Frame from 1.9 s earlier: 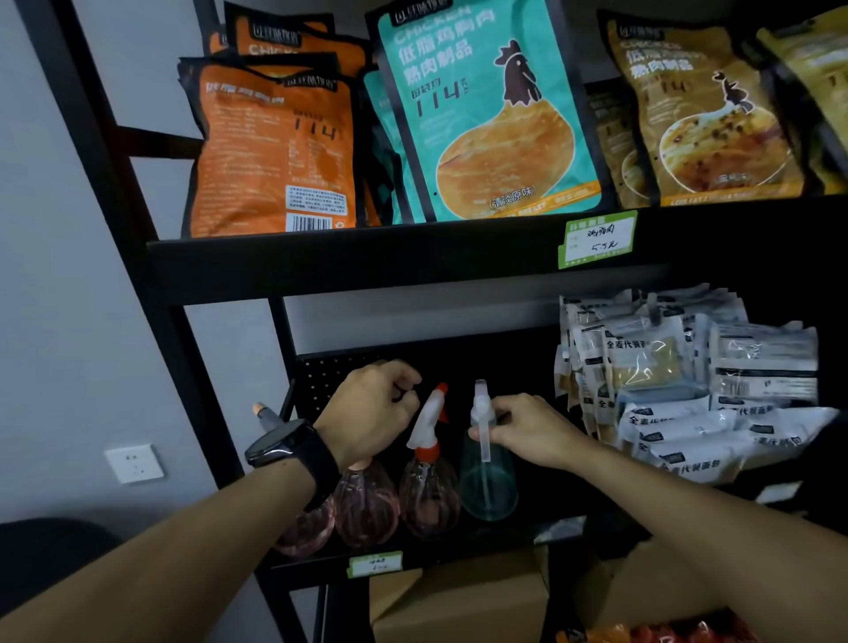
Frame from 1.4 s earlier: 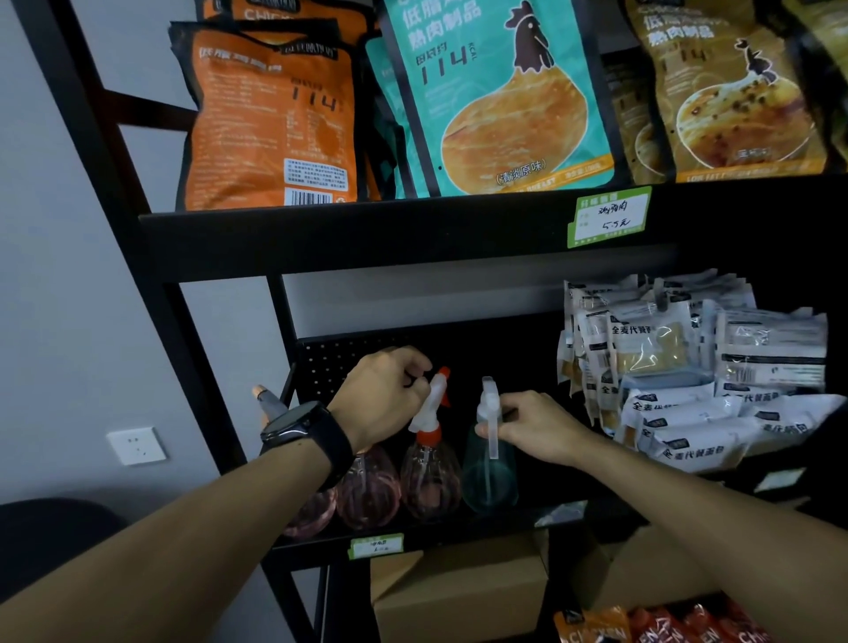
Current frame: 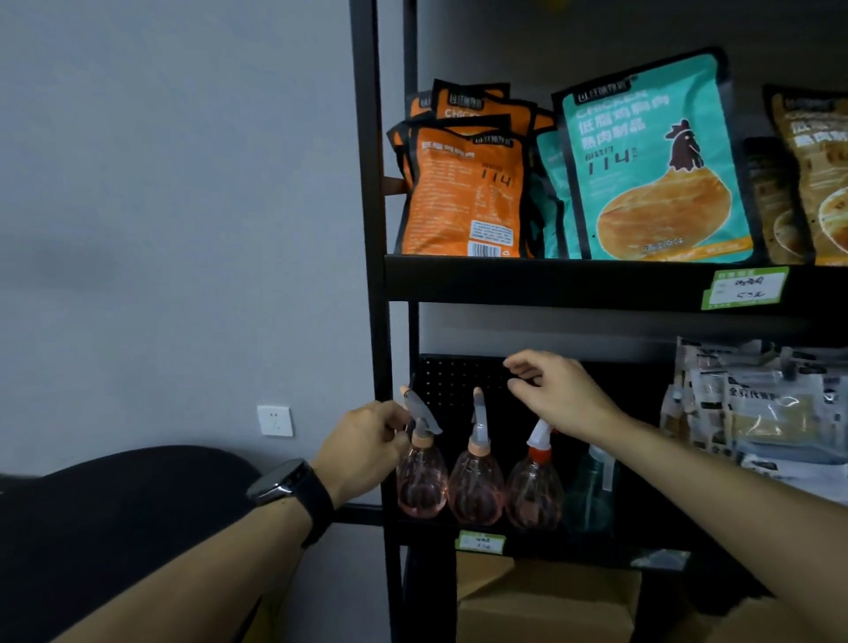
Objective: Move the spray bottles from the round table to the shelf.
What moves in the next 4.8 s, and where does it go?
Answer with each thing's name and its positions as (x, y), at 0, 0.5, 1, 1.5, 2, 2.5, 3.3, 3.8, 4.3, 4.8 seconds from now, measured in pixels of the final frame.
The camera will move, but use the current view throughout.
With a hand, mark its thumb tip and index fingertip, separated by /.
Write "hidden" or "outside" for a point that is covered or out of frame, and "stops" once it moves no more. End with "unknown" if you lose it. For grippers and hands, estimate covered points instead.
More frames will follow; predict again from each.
left hand: (402, 428)/(408, 422) (366, 439)/(373, 433) (353, 450)/(361, 444) (343, 449)/(352, 444) (345, 451)/(355, 445) (348, 450)/(356, 447) (365, 433)/(372, 430) (364, 431)/(371, 427) (364, 431)/(372, 428) (407, 408)/(413, 409)
right hand: (511, 379)/(503, 363) (406, 406)/(410, 403) (413, 414)/(406, 403) (424, 415)/(404, 405) (421, 413)/(408, 406) (412, 414)/(408, 414) (406, 417)/(415, 422) (408, 425)/(412, 425) (411, 420)/(417, 423) (467, 372)/(473, 377)

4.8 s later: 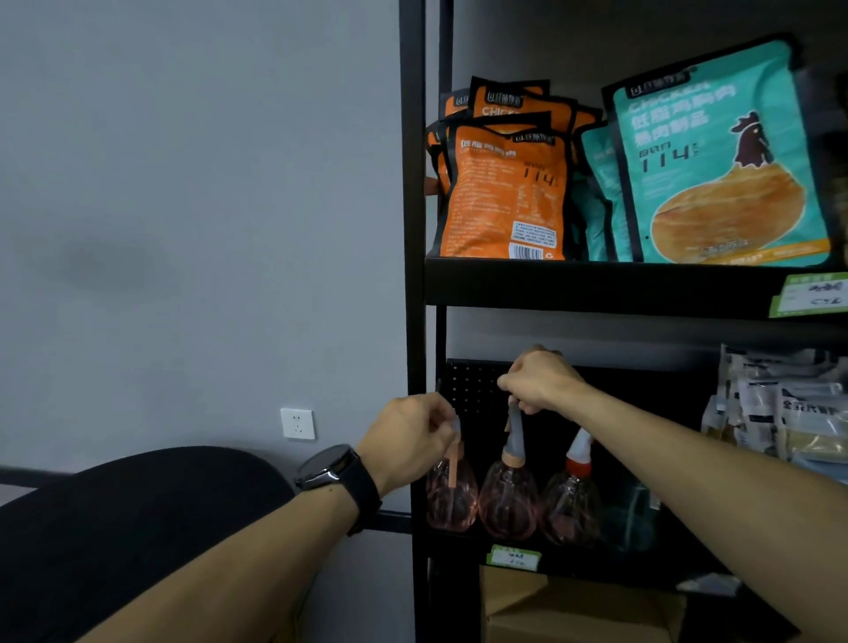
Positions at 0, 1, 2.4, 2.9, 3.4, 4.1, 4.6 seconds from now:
left hand: (446, 416)/(452, 417) (487, 412)/(495, 409) (475, 409)/(483, 402) (477, 411)/(483, 404) (475, 410)/(481, 404) (478, 410)/(487, 404) (544, 408)/(547, 401)
right hand: (507, 380)/(512, 385) (514, 413)/(531, 434) (520, 433)/(505, 438) (493, 430)/(502, 439) (518, 445)/(509, 445) (501, 410)/(516, 419) (591, 411)/(609, 420)

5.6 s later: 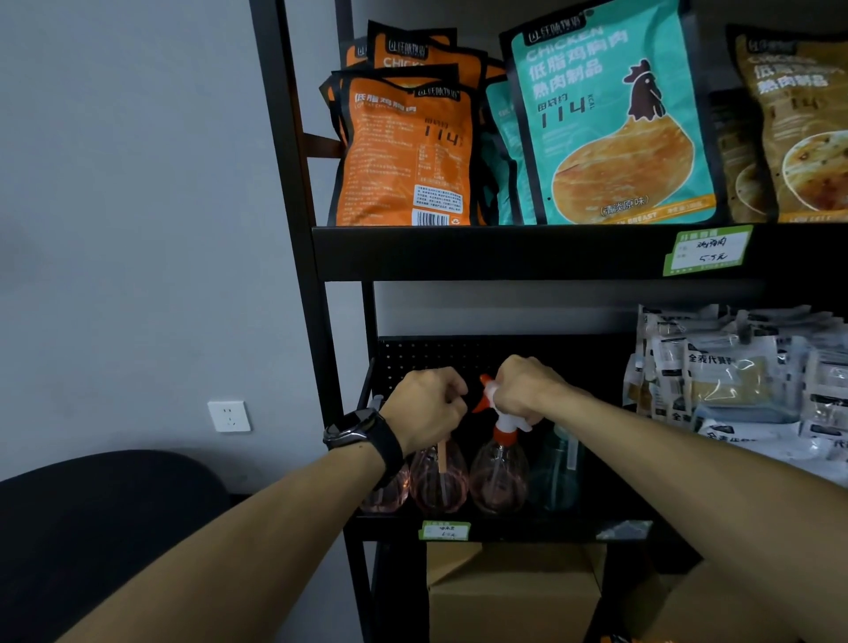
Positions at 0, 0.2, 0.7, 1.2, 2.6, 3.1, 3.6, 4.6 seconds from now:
left hand: (456, 394)/(463, 385) (449, 401)/(459, 387) (452, 397)/(460, 385) (451, 398)/(459, 385) (472, 396)/(476, 384) (535, 406)/(523, 405) (525, 405)/(520, 402) (500, 391)/(499, 380)
right hand: (491, 390)/(501, 402) (505, 401)/(493, 398) (508, 418)/(489, 410) (478, 397)/(498, 409) (518, 365)/(525, 377) (553, 395)/(577, 409) (564, 407)/(571, 415) (528, 362)/(536, 365)

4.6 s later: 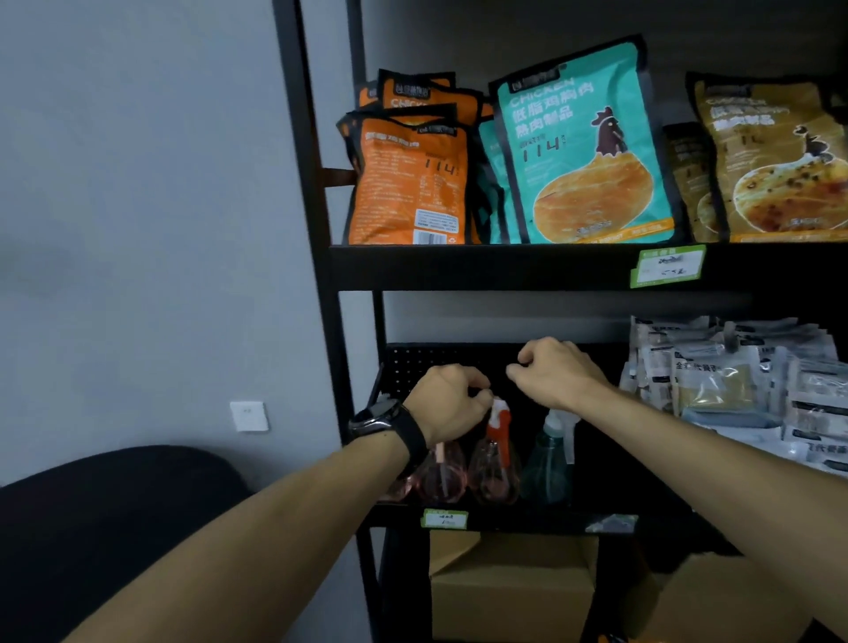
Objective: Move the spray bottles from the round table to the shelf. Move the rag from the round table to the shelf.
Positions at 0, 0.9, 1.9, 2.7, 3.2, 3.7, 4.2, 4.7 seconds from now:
green rag: hidden outside outside outside outside (71, 584) (75, 500) (203, 435)
left hand: (486, 390)/(487, 381) (30, 488)/(59, 471) outside (77, 639)/(77, 630) (76, 637)/(72, 641) (45, 574)/(63, 562) (47, 464)/(70, 451) (172, 391)/(192, 382)
right hand: (511, 364)/(520, 368) (127, 441)/(130, 455) (74, 589)/(80, 595) (111, 627)/(120, 607) (109, 624)/(106, 623) (95, 558)/(78, 559) (107, 461)/(85, 461) (225, 386)/(207, 385)

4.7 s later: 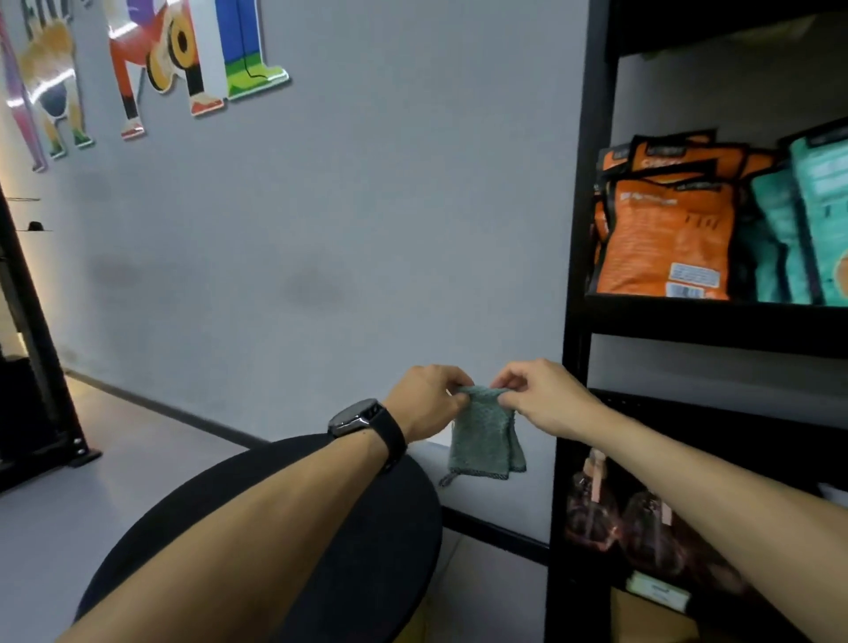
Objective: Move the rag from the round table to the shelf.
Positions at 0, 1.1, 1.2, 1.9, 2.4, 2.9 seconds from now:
green rag: (485, 432) (839, 480) outside outside outside outside
left hand: (463, 393)/(471, 390) (797, 416)/(796, 408) (834, 434)/(833, 426) outside outside outside
right hand: (499, 398)/(491, 394) outside/(846, 418) outside outside outside outside

